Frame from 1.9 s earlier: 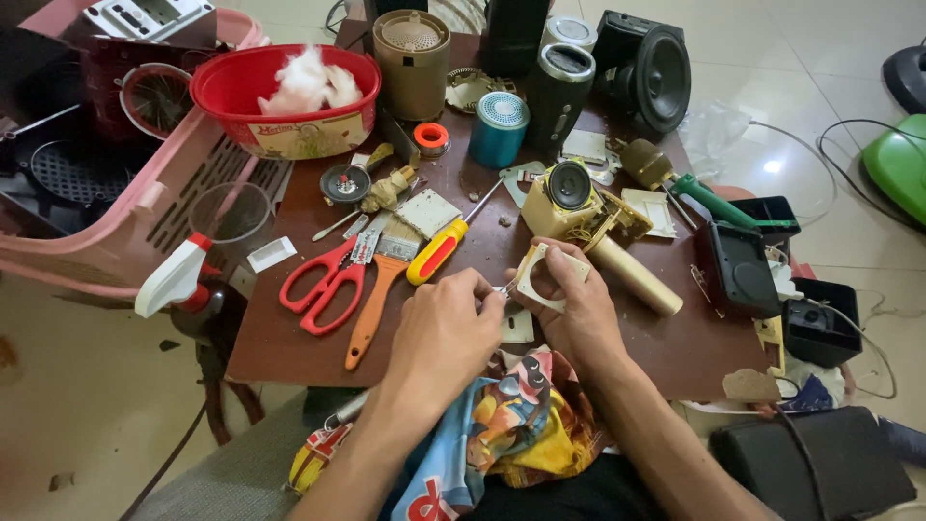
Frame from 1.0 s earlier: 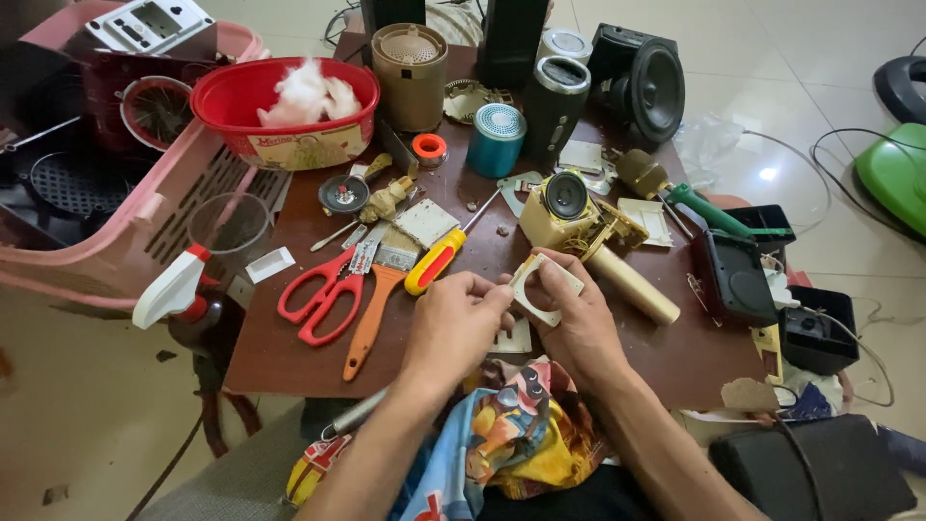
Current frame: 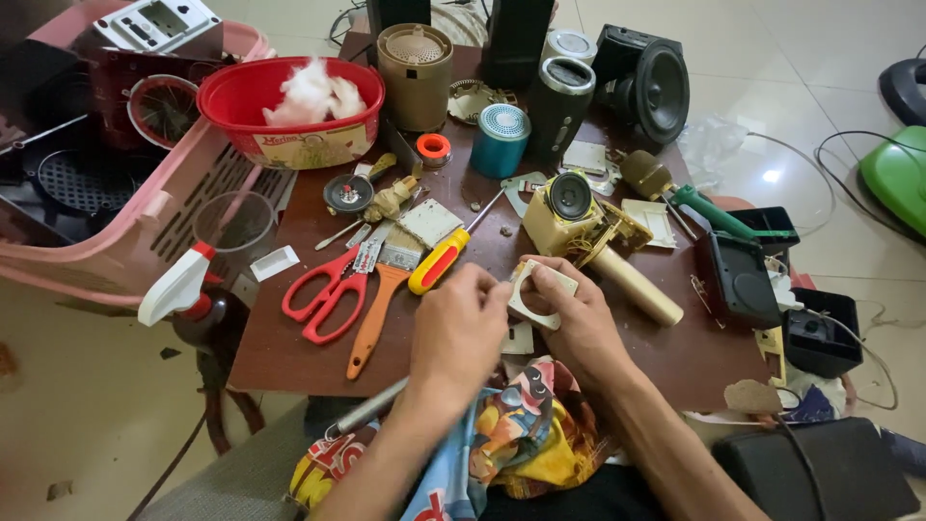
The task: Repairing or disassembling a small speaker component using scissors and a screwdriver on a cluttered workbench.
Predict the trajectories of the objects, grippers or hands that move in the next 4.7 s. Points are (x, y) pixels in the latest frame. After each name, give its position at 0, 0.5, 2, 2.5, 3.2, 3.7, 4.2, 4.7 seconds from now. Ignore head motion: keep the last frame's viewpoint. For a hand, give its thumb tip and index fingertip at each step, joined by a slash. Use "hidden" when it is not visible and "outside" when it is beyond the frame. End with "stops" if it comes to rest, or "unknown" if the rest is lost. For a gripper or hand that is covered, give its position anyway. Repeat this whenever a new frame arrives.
square cream plastic speaker frame: (541, 294) (541, 293) (540, 288) (545, 286) (546, 285) (551, 274) (556, 274) (565, 295)
metal tweezers: hidden hidden (496, 282) (496, 289) (502, 282) (500, 284) (507, 285) (515, 286)
left hand: (509, 288)/(504, 301) (511, 287)/(504, 298) (490, 291)/(486, 303) (491, 301)/(486, 315) (498, 292)/(494, 310) (493, 290)/(490, 316) (490, 289)/(488, 310) (511, 292)/(506, 300)
right hand: (535, 268)/(520, 256) (540, 267)/(530, 251) (548, 268)/(538, 247) (554, 265)/(547, 252) (553, 266)/(546, 257) (523, 277)/(533, 275) (542, 269)/(542, 257) (533, 268)/(527, 280)

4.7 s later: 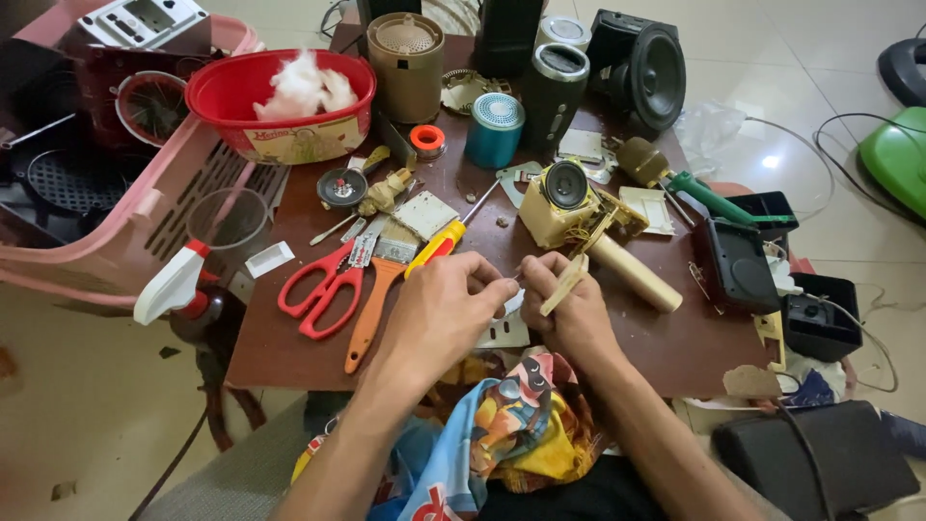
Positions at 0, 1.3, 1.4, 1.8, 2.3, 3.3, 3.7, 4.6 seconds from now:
square cream plastic speaker frame: (563, 285) (525, 240) (521, 239) (539, 234) (540, 236) (536, 237) (533, 239) (529, 242)
metal tweezers: (511, 278) (443, 216) (435, 214) (446, 232) (438, 229) (435, 229) (426, 226) (426, 230)
left hand: (507, 284)/(502, 292) (473, 223)/(477, 221) (473, 214)/(486, 228) (488, 230)/(495, 227) (478, 223)/(486, 222) (485, 226)/(489, 228) (474, 227)/(477, 229) (470, 226)/(475, 229)
right hand: (529, 258)/(523, 271) (507, 262)/(535, 227) (502, 260)/(524, 226) (524, 247)/(537, 231) (529, 244)/(539, 236) (523, 248)/(539, 247) (519, 249)/(538, 249) (517, 253)/(537, 251)

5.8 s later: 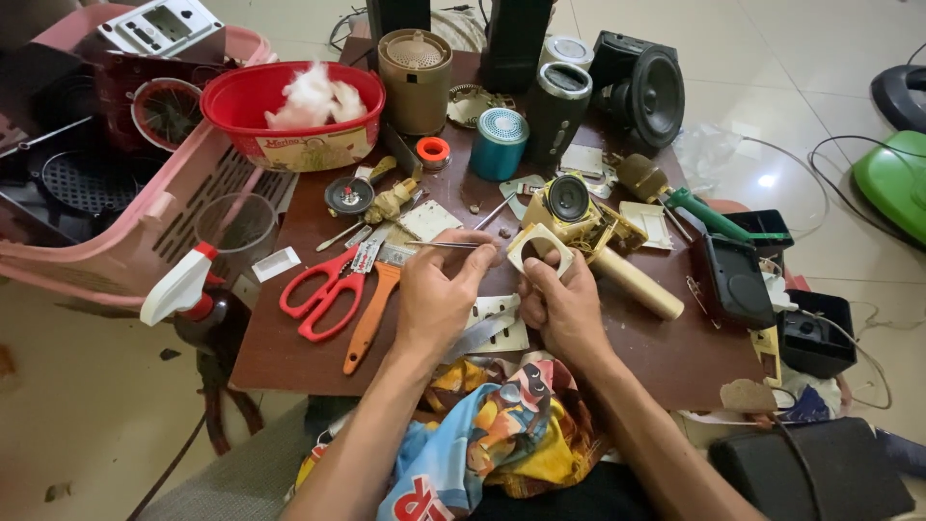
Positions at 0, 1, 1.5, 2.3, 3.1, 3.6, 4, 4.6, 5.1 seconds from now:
square cream plastic speaker frame: (540, 253) (531, 258) (534, 257) (540, 254) (529, 257) (526, 256) (522, 262) (517, 270) (530, 259)
metal tweezers: (449, 245) (451, 243) (445, 243) (465, 249) (458, 243) (458, 243) (451, 243) (418, 237) (450, 245)
left hand: (493, 248)/(495, 239) (486, 243)/(491, 246) (467, 239)/(475, 242) (496, 251)/(500, 242) (478, 252)/(479, 255) (477, 244)/(480, 248) (470, 240)/(478, 243) (449, 235)/(451, 240) (497, 251)/(496, 245)
right hand: (526, 259)/(545, 253) (521, 267)/(537, 252) (523, 266)/(540, 253) (527, 259)/(546, 253) (519, 265)/(537, 261) (519, 266)/(535, 262) (515, 271)/(529, 263) (510, 279)/(521, 267) (521, 265)/(533, 257)

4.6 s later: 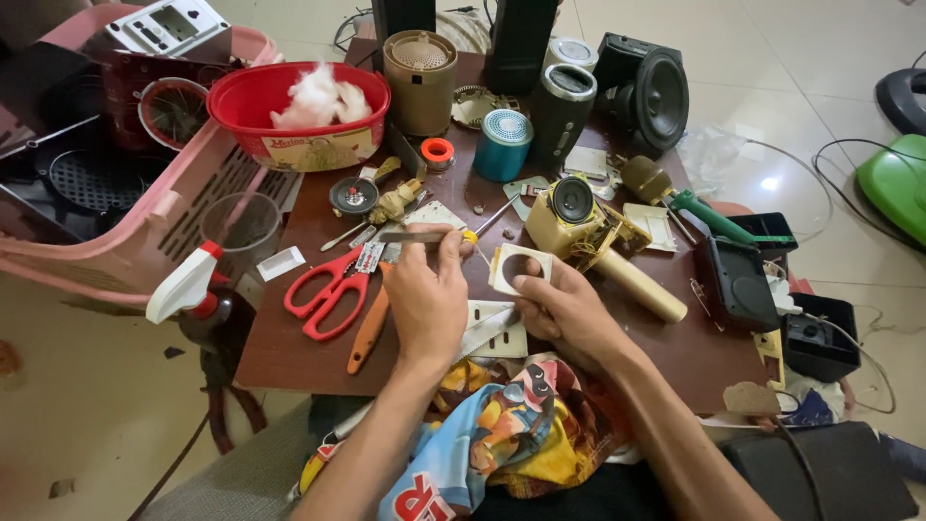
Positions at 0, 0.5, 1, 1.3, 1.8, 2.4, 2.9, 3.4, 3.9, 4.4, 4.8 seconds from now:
square cream plastic speaker frame: (521, 271) (534, 260) (536, 260) (537, 262) (535, 261) (530, 260) (536, 260) (552, 259) (551, 259) (545, 269) (549, 268)
metal tweezers: (422, 237) (454, 245) (452, 247) (460, 247) (451, 247) (451, 241) (432, 237) (466, 265) (503, 272) (488, 280) (491, 278)
left hand: (453, 236)/(455, 240) (501, 252)/(500, 245) (496, 253)/(497, 246) (496, 252)/(503, 250) (495, 253)/(496, 246) (488, 246)/(491, 244) (473, 240)/(475, 242) (485, 267)/(501, 269) (519, 272)/(515, 263) (507, 283)/(506, 258) (519, 280)/(516, 267)
right hand: (513, 280)/(525, 268) (525, 266)/(536, 258) (528, 267)/(537, 259) (530, 270)/(539, 261) (530, 271)/(539, 260) (523, 275)/(533, 260) (528, 274)/(538, 259) (545, 271)/(539, 257) (533, 265)/(527, 250) (529, 276)/(539, 234) (532, 271)/(534, 240)

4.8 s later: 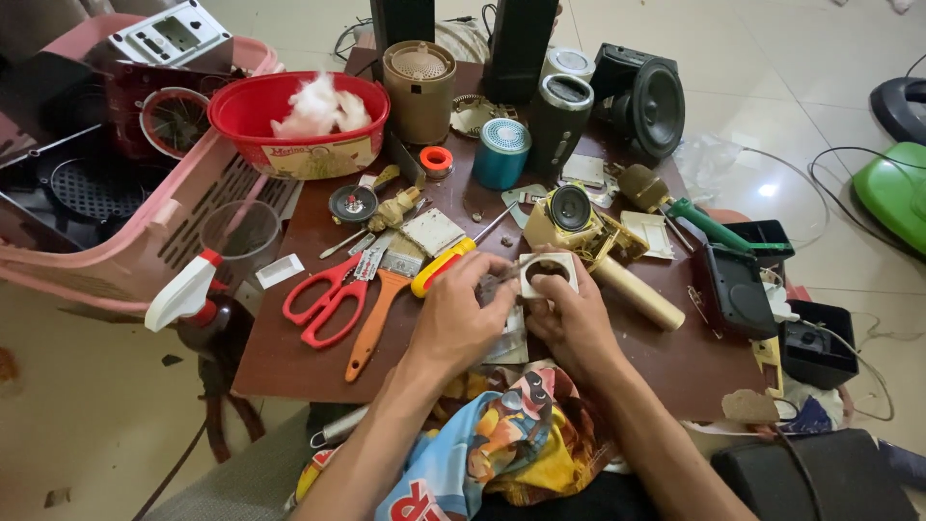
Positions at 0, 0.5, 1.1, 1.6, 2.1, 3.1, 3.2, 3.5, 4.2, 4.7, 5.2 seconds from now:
square cream plastic speaker frame: (547, 275) (544, 277) (542, 280) (538, 292) (549, 279) (528, 291) (528, 291) (538, 285) stops
metal tweezers: (489, 285) (505, 264) (498, 257) (449, 237) (474, 253) (463, 270) (459, 263) (472, 276) (494, 296) (488, 288) (458, 269)
left hand: (517, 288)/(514, 274) (504, 284)/(503, 283) (504, 276)/(503, 282) (459, 255)/(455, 269) (475, 262)/(477, 256) (492, 246)/(494, 264) (498, 244)/(500, 259) (516, 257)/(512, 258) (526, 278)/(532, 269) (525, 268)/(524, 262) (510, 258)/(508, 267)
right hand: (530, 278)/(532, 247) (529, 282)/(531, 251) (532, 290)/(526, 253) (539, 295)/(519, 265) (541, 275)/(536, 252) (525, 272)/(544, 265) (528, 272)/(546, 264) (541, 264)/(539, 252) (543, 265)/(539, 255) (540, 263)/(534, 260) (534, 265)/(531, 259)

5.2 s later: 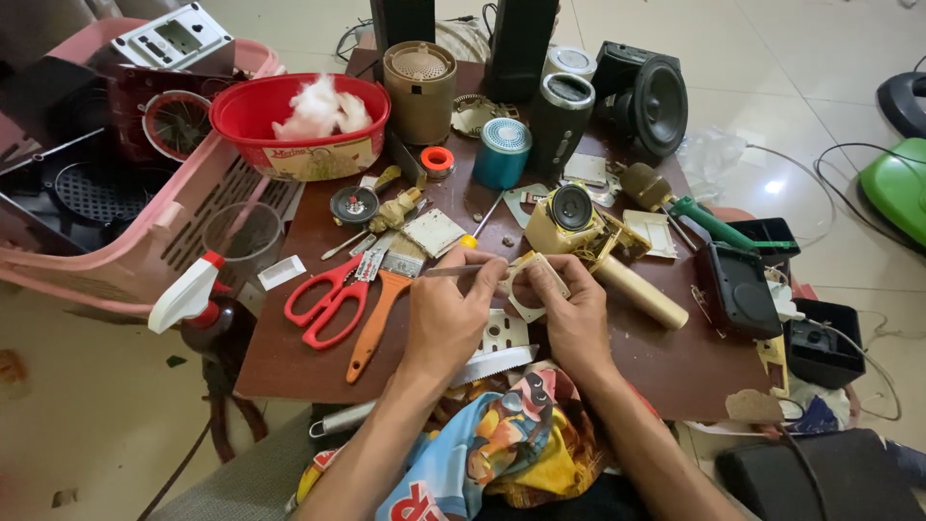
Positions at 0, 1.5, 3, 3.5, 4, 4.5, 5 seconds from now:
metal tweezers: (457, 271) (461, 270) (460, 268) (464, 268) (463, 268) (490, 289) (460, 267)

